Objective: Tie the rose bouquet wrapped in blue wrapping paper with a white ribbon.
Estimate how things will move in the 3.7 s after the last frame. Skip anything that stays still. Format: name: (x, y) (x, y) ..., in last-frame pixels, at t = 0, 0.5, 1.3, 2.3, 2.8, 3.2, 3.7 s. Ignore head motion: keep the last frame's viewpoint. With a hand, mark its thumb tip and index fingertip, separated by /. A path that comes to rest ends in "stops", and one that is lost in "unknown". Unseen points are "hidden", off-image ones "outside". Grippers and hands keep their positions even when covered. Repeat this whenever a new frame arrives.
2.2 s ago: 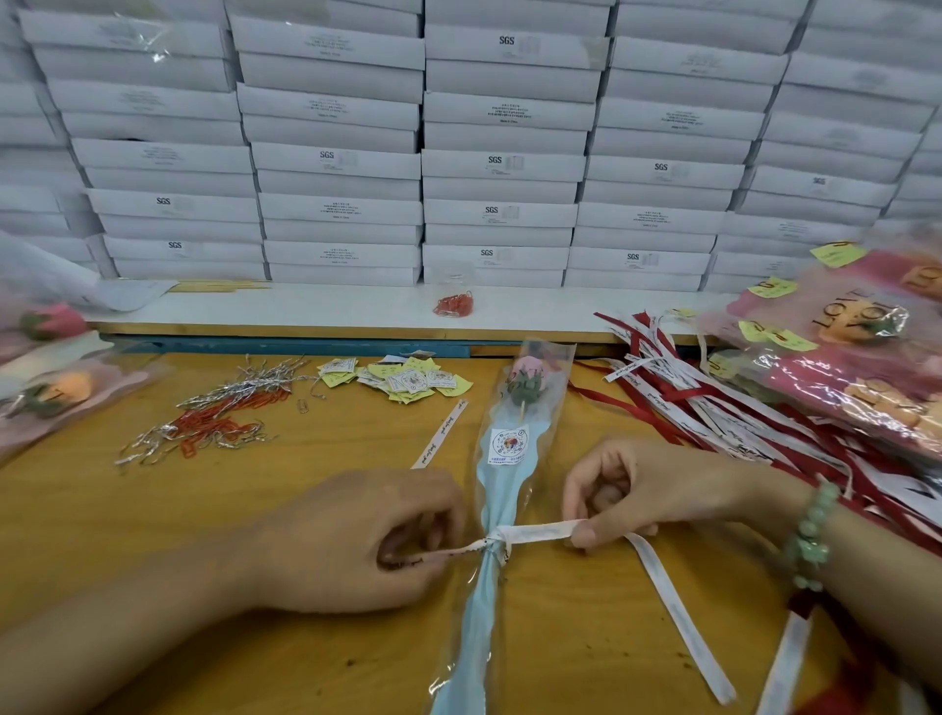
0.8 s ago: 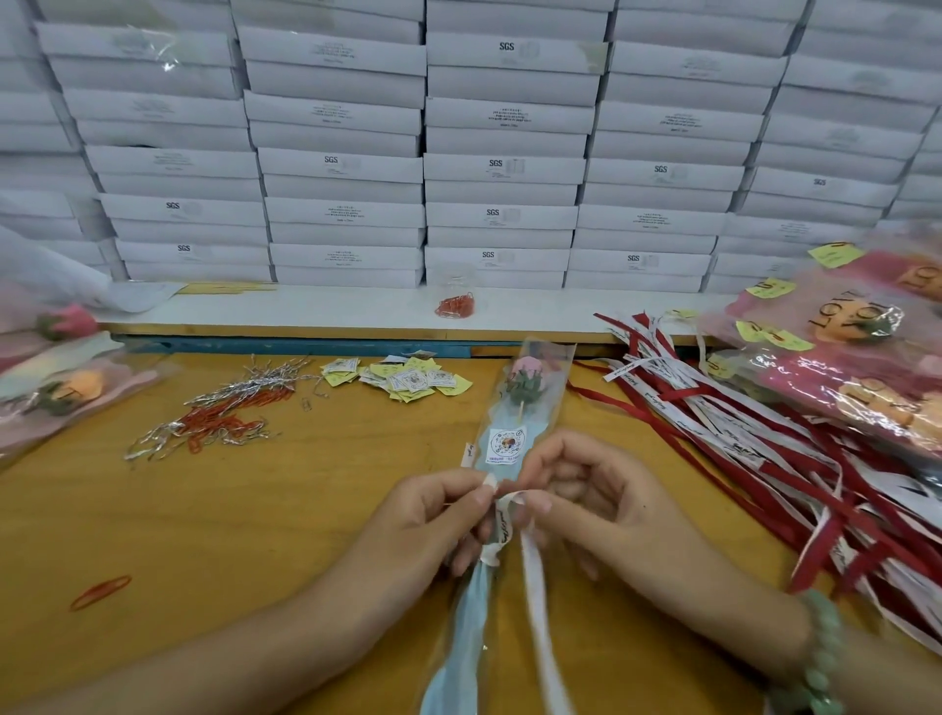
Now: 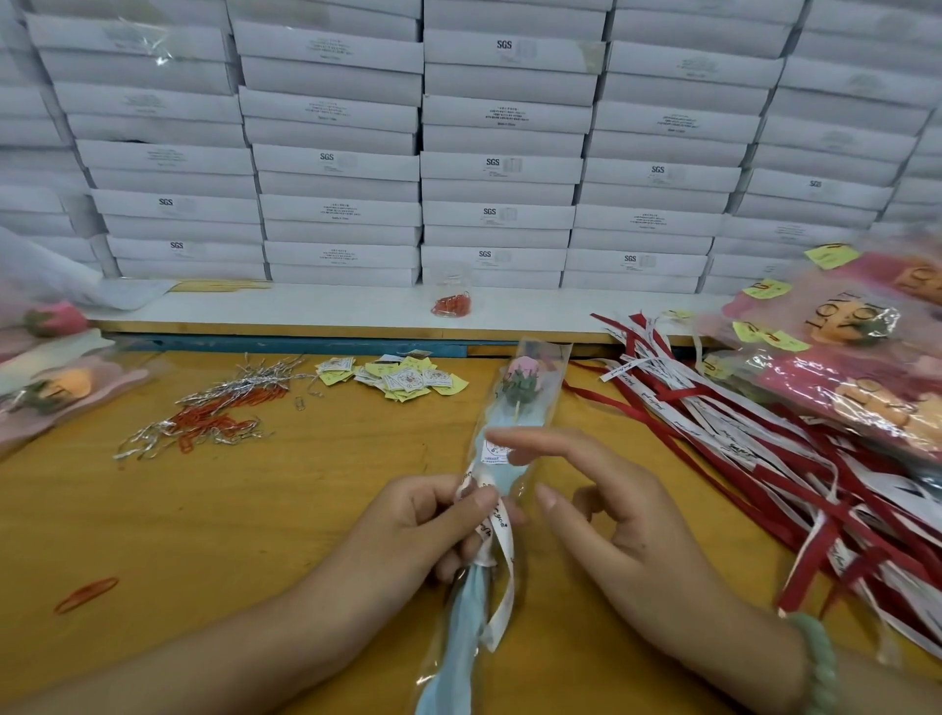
rose bouquet in blue wrapping: (486, 509) (492, 503) (502, 503) (519, 503) stops
white printed ribbon: (497, 523) (491, 517) (498, 525) (513, 532) (512, 527) (514, 527) (513, 536)
left hand: (505, 482)/(527, 520) (501, 496)/(521, 532) (509, 530)/(498, 512) (525, 541)/(528, 542) (513, 537)/(519, 536) (517, 545)/(529, 540) (501, 540)/(522, 540)
right hand: (535, 483)/(494, 436) (508, 506)/(512, 520) (493, 535)/(510, 522) (519, 521)/(524, 510) (511, 526)/(511, 510) (505, 519)/(497, 523) (505, 504)/(513, 520)

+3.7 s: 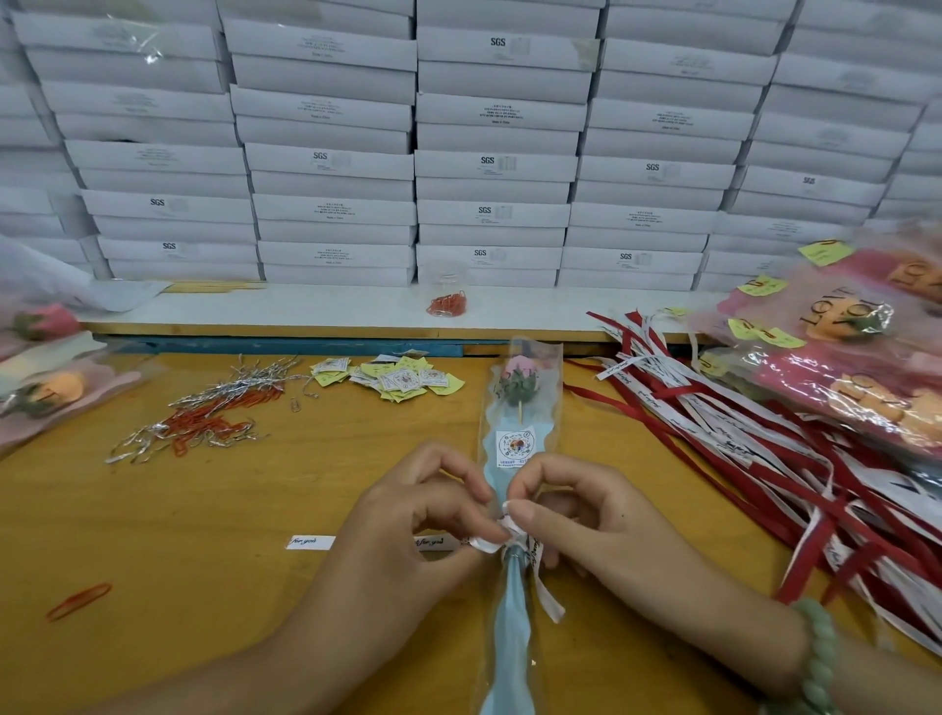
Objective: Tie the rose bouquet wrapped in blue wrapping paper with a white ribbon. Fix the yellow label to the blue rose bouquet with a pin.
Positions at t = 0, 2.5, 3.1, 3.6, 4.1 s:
rose bouquet in blue wrapping: (514, 504) (550, 566) (509, 594) (483, 612) (474, 596)
white printed ribbon: (509, 538) (562, 686) (562, 686) hidden hidden
left hand: (498, 541)/(519, 541) (585, 652)/(632, 533) (524, 552)/(566, 491) (508, 522)/(525, 535) (268, 382)/(288, 374)
right hand: (502, 505)/(510, 521) (566, 370)/(573, 401) (497, 374)/(509, 418) (450, 362)/(448, 373) (451, 365)/(466, 415)

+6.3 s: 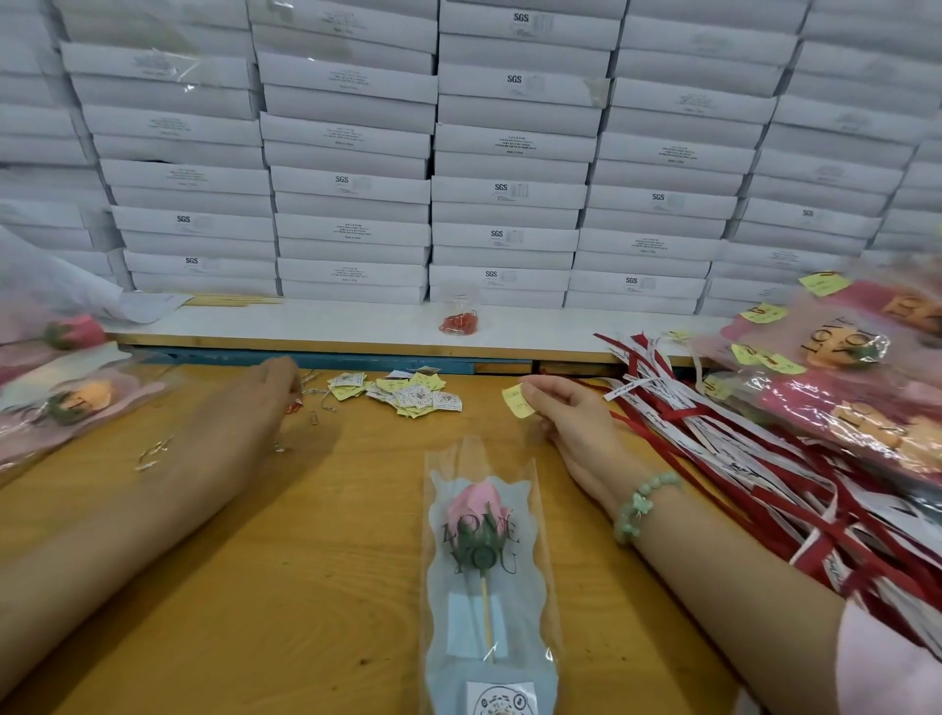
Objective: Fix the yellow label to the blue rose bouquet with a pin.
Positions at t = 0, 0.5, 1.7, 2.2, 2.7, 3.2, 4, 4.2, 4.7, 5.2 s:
rose bouquet in blue wrapping: (489, 607) (489, 607) (464, 619) (464, 622) (460, 619) (464, 623) (449, 618) (446, 614) (479, 576) (457, 568)
yellow label: (518, 400) (466, 430) (433, 475) (431, 466) (428, 472) (433, 476) (423, 472) (420, 467) (478, 400) (483, 400)
red paper clip: hidden (390, 434) (419, 455) (442, 428) (448, 415) (435, 448) (430, 456) (427, 455) (485, 396) (492, 396)
left hand: (278, 403)/(290, 397) (388, 443)/(400, 414) (438, 464)/(443, 462) (432, 465)/(440, 447) (434, 460)/(436, 452) (439, 466)/(431, 456) (431, 462)/(420, 449) (428, 454)/(417, 440) (450, 466)/(436, 406) (463, 523)/(440, 391)
right hand: (519, 389)/(514, 379) (474, 408)/(474, 427) (420, 445)/(423, 442) (447, 418)/(455, 412) (458, 412)/(441, 409) (434, 433)/(434, 431) (426, 430)/(426, 447) (426, 435)/(421, 437) (491, 394)/(490, 380) (506, 383)/(514, 372)

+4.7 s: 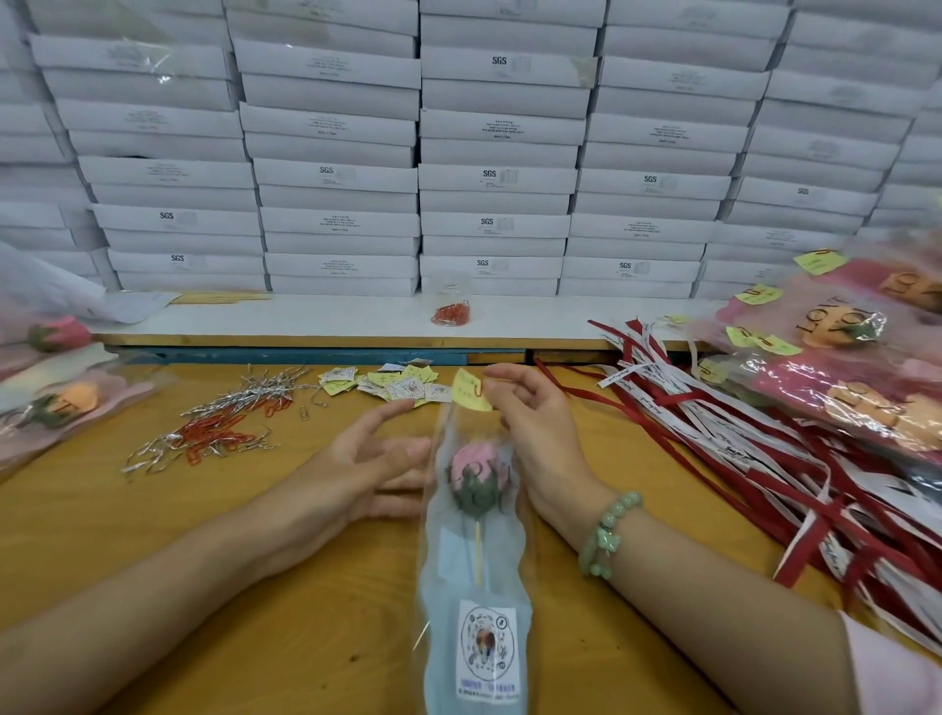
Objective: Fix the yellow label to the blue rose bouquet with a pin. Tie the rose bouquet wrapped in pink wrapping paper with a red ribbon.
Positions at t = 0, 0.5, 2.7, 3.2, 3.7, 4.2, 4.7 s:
rose bouquet in blue wrapping: (475, 568) (452, 560) hidden hidden hidden hidden hidden
left hand: (437, 458)/(427, 398) (454, 515)/(430, 383) unknown
right hand: (483, 384)/(481, 370) (497, 372)/(505, 361) unknown

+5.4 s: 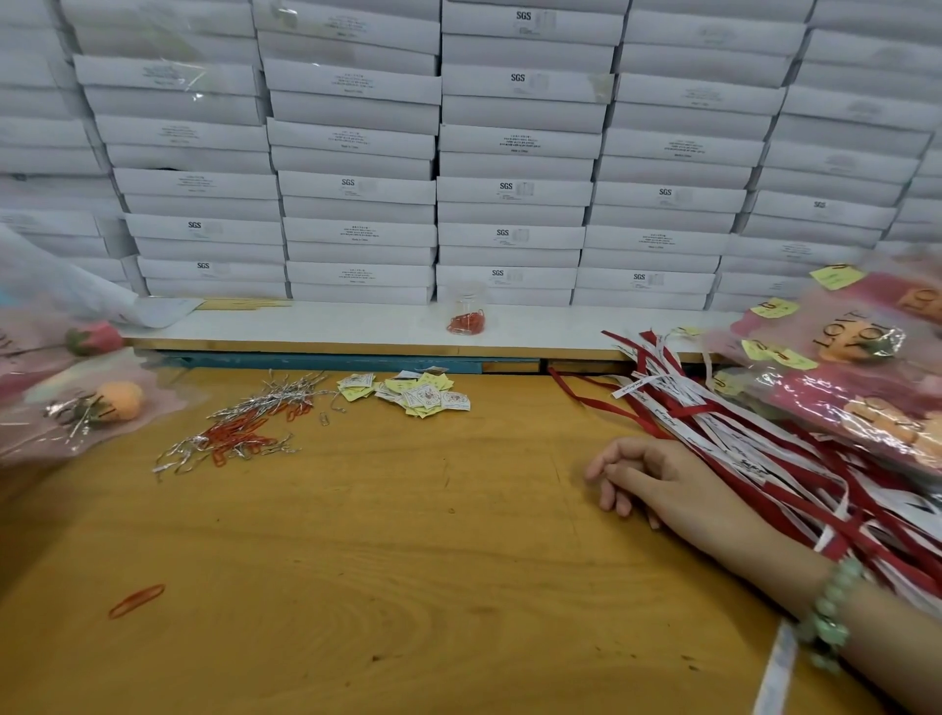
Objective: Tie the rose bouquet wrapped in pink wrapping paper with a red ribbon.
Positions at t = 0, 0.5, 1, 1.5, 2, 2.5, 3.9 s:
orange rose bouquet in pink wrapping: hidden hidden (327, 399) (474, 527) (487, 525) (497, 519) (510, 519)

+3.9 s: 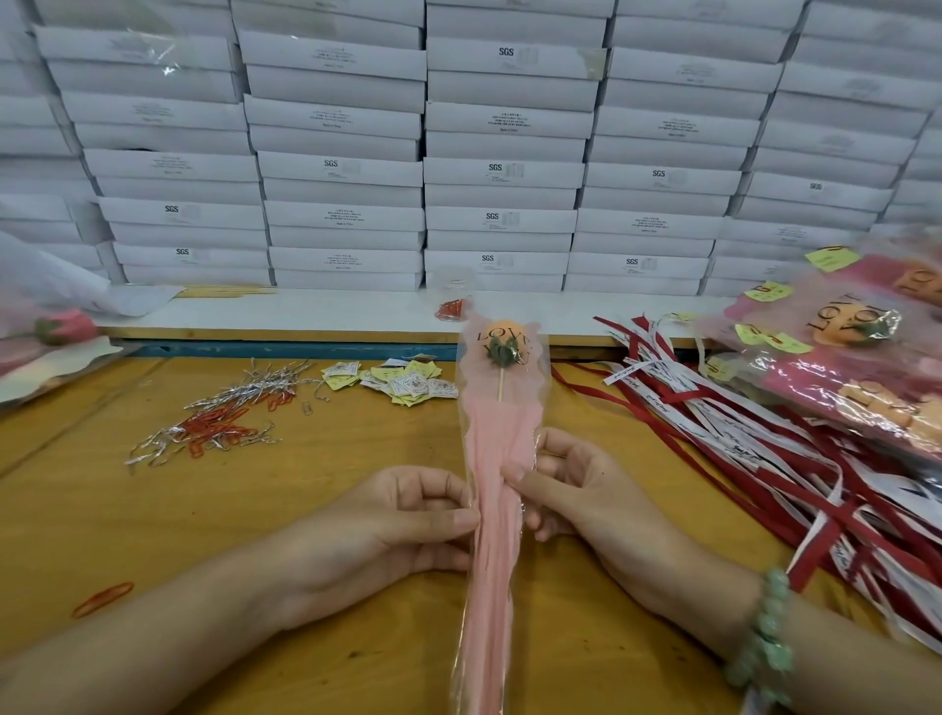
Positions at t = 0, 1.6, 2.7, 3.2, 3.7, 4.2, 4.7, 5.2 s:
silver twist tie: hidden hidden hidden hidden hidden (306, 437) (526, 535) (504, 523)
left hand: (485, 525)/(490, 514) (501, 554)/(475, 503) (280, 409)/(268, 410) (266, 417)/(275, 415) (310, 429)/(295, 425) (297, 425)/(298, 421) (523, 525)/(527, 514) (494, 511)/(507, 512)
right hand: (498, 471)/(494, 465) (494, 532)/(485, 500) (500, 528)/(474, 472) (497, 526)/(473, 471) (499, 526)/(473, 476) (497, 528)/(473, 476) (496, 532)/(475, 475) (504, 526)/(475, 464)

